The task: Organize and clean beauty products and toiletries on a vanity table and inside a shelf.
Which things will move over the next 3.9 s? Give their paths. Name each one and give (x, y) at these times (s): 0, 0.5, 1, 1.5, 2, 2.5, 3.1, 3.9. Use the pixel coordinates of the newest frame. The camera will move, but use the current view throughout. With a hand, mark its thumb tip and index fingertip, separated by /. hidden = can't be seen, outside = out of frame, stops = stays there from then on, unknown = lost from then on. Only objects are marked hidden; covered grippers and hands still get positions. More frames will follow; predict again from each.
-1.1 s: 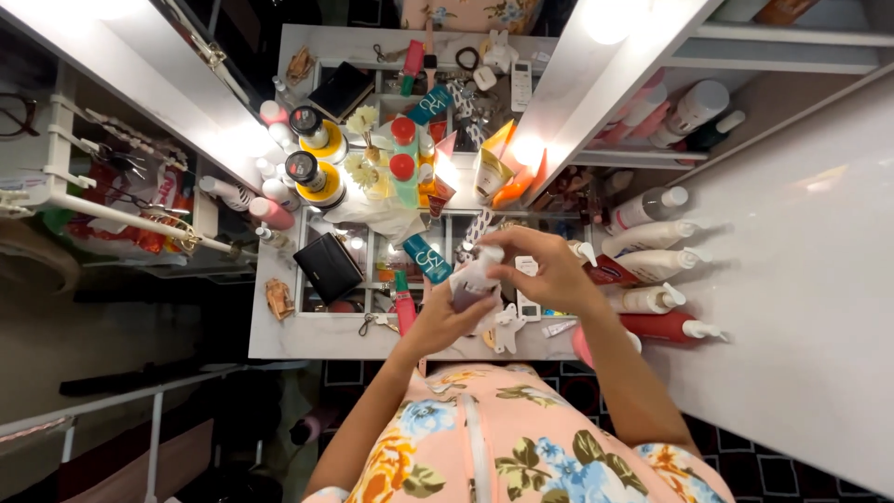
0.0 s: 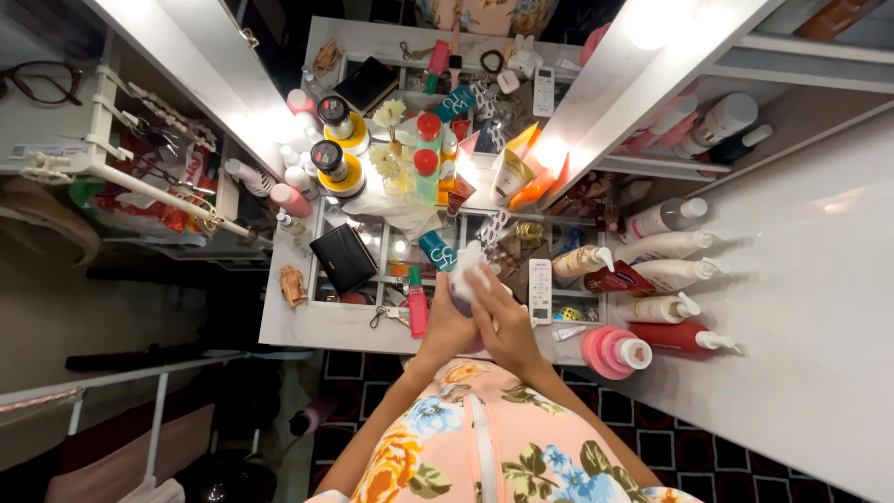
clear pinkish bottle with white cap: (465, 293) (479, 315) (487, 323) (494, 330) (502, 337) (506, 301) (544, 281) hidden
white cleaning wipe: (471, 263) (469, 256) (467, 249) (463, 311) (451, 311) (529, 294) (512, 285) (481, 268)
left hand: (488, 305)/(468, 269) (481, 327)/(465, 293) (469, 274)/(478, 260) (430, 282)/(465, 276) (532, 345)/(519, 311) (529, 298)/(532, 282) (543, 255)/(560, 266) (459, 245)/(481, 226)
right hand: (474, 304)/(465, 274) (481, 280)/(491, 293) (482, 285)/(478, 252) (481, 341)/(468, 322) (501, 315)/(492, 311) (540, 282)/(524, 276) (545, 308)/(572, 277) outside

